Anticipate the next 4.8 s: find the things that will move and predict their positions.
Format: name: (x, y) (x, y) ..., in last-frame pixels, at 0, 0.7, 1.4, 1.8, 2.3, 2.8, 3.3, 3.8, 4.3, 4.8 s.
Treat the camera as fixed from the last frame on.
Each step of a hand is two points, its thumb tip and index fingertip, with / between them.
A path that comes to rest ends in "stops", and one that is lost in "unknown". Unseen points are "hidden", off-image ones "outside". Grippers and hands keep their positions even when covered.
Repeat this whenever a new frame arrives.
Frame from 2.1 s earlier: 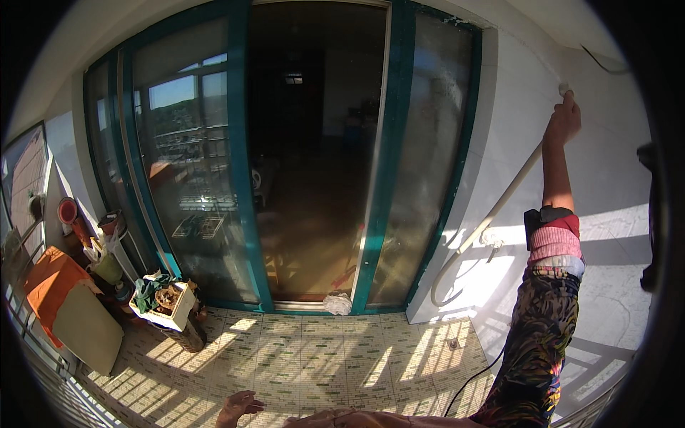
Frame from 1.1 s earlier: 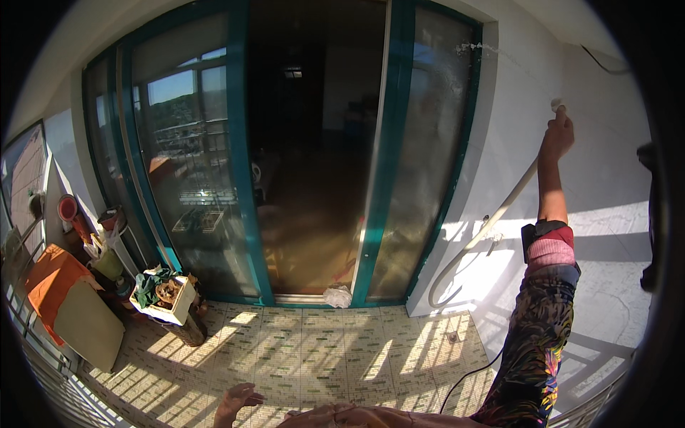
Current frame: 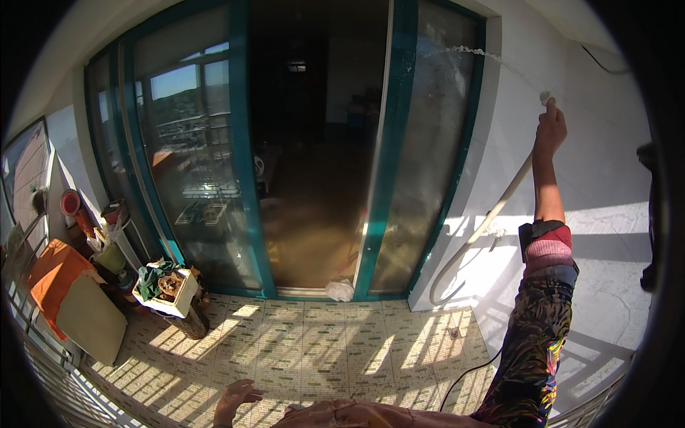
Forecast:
beige water hose with white nozzle: (547, 98) (547, 61) (544, 100) (533, 133) (515, 166) (497, 194) (480, 214) (449, 258) (434, 280) (488, 221)
right hand: (550, 99)/(542, 106) (549, 63)/(542, 68) (549, 101)/(539, 108) (537, 134)/(528, 140) (520, 168)/(511, 175) (501, 195)/(494, 203) (482, 217)/(477, 219) (451, 257)/(451, 261) (436, 278)/(437, 280) (492, 223)/(491, 224)

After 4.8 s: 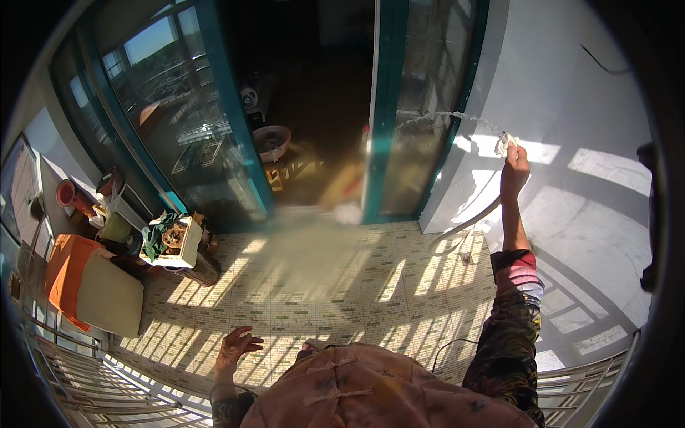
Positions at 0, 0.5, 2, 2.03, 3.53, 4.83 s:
beige water hose with white nozzle: (507, 142) (583, 90) (452, 205) (450, 200) (257, 25) (268, 64)
left hand: (249, 335)/(252, 328) (251, 332)/(256, 323) (250, 338)/(253, 330) (250, 338)/(252, 331) (155, 333)/(161, 329) (171, 331)/(176, 326)
right hand: (512, 145)/(510, 145) (584, 93)/(584, 99) (454, 206)/(455, 207) (452, 202)/(453, 203) (259, 18)/(265, 26) (268, 60)/(277, 66)

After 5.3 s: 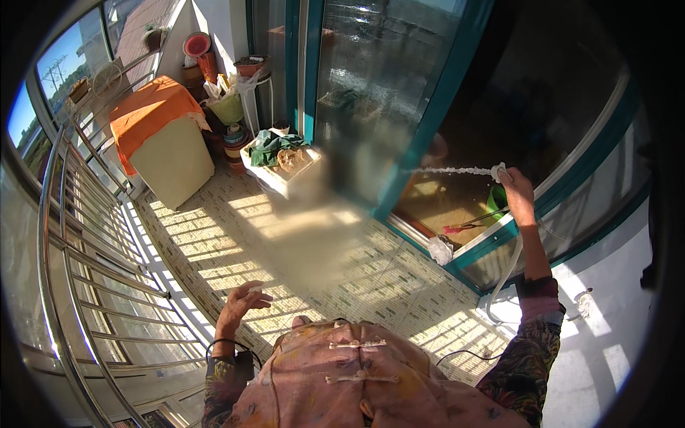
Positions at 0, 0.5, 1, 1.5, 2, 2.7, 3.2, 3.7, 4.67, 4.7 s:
beige water hose with white nozzle: (499, 172) (520, 157) (483, 195) (495, 170) hidden hidden hidden hidden hidden hidden
left hand: (259, 290)/(263, 284) (261, 298)/(264, 290) (262, 303)/(265, 296) (263, 306)/(265, 299) (263, 305)/(267, 298) (257, 305)/(259, 296) (258, 305)/(260, 296) (258, 301)/(261, 293) (250, 303)/(251, 294) (248, 304)/(251, 295)
right hand: (504, 171)/(505, 174) (523, 159)/(523, 157) (485, 195)/(489, 195) (500, 171)/(500, 168) unknown

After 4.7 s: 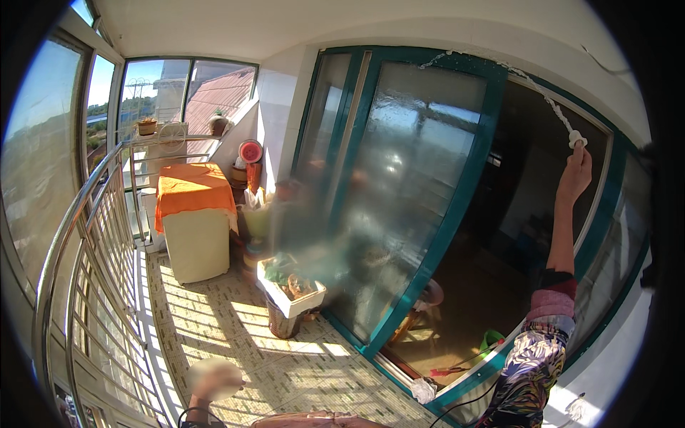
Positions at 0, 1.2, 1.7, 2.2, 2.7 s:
beige water hose with white nozzle: (577, 139) (537, 181) (497, 213) (485, 222) (534, 168)
right hand: (580, 142)/(575, 144) (540, 182)/(541, 183) (500, 211)/(501, 217) (489, 218)/(491, 223) (537, 171)/(532, 172)

